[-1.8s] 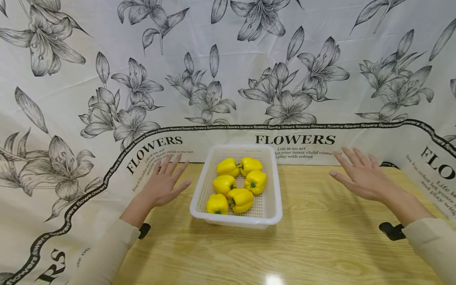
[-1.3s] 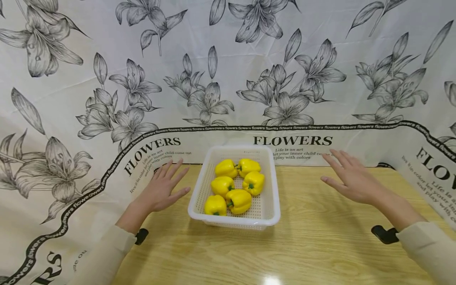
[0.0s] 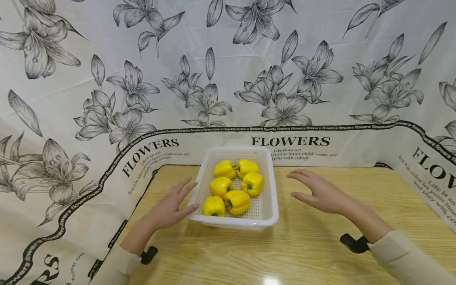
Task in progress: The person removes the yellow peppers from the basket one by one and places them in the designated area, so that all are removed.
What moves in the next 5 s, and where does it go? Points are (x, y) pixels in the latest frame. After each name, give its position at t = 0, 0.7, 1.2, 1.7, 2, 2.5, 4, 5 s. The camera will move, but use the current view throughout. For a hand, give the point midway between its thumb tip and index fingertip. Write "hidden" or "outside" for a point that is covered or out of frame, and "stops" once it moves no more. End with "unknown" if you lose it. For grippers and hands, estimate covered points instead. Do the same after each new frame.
yellow bell pepper: (237, 202) (237, 202) (237, 202) (237, 202) (237, 202) (236, 203) (236, 193) (241, 180)
right hand: (295, 184) (270, 188) (254, 192) (243, 198) (240, 199) (240, 200) (240, 186) (249, 172)

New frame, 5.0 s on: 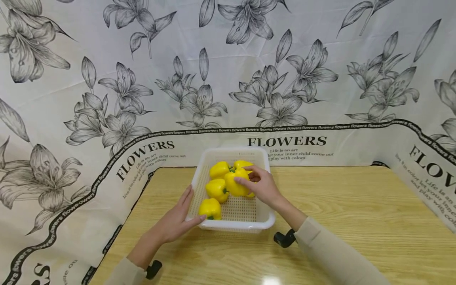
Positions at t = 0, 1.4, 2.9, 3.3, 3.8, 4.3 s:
yellow bell pepper: (237, 182) (274, 167) (282, 172) stops
right hand: (245, 174) (281, 159) (292, 163) (293, 164) (295, 165) (299, 167)

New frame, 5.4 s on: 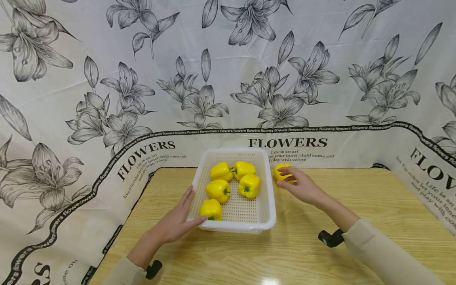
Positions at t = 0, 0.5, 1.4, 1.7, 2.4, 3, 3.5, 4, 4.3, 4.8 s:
yellow bell pepper: (249, 186) (249, 186) (249, 187) (248, 188) (245, 193) (241, 186) (244, 173) (258, 168) (267, 167) (281, 168)
right hand: (284, 176) (266, 177) (255, 182) (254, 184) (249, 189) (249, 181) (256, 169) (270, 163) (278, 163) (293, 162)

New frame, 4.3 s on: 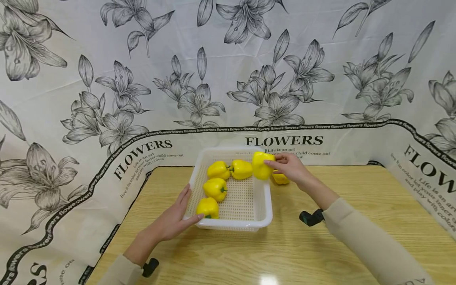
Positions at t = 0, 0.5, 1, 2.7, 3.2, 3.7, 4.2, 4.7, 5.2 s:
yellow bell pepper: (263, 165) (277, 166) (293, 165) hidden (304, 171) stops
right hand: (275, 161) (289, 160) (304, 156) unknown

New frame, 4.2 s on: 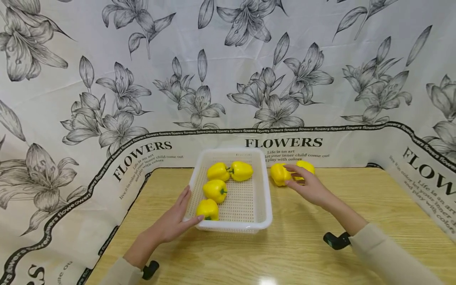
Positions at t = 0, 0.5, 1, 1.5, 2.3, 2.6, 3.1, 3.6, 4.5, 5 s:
yellow bell pepper: (207, 211) (207, 211) (207, 211) (207, 211) (207, 213) (207, 212) (208, 211) (212, 207) (230, 196) (245, 189)
right hand: (291, 173) (267, 189) (230, 203) (217, 208) (218, 210) (216, 210) (217, 211) (218, 203) (238, 187) (255, 178)

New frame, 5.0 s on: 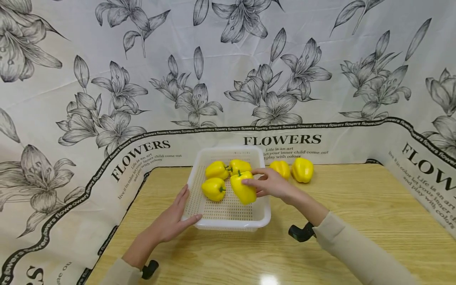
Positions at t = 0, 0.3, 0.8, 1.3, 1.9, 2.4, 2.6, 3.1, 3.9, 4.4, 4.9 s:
yellow bell pepper: (244, 187) (254, 184) (272, 179) (294, 170) (321, 164) (329, 165) (330, 167) (328, 170) stops
right hand: (253, 177) (263, 174) (280, 170) (303, 160) (331, 154) (340, 157) (341, 157) (340, 160) stops

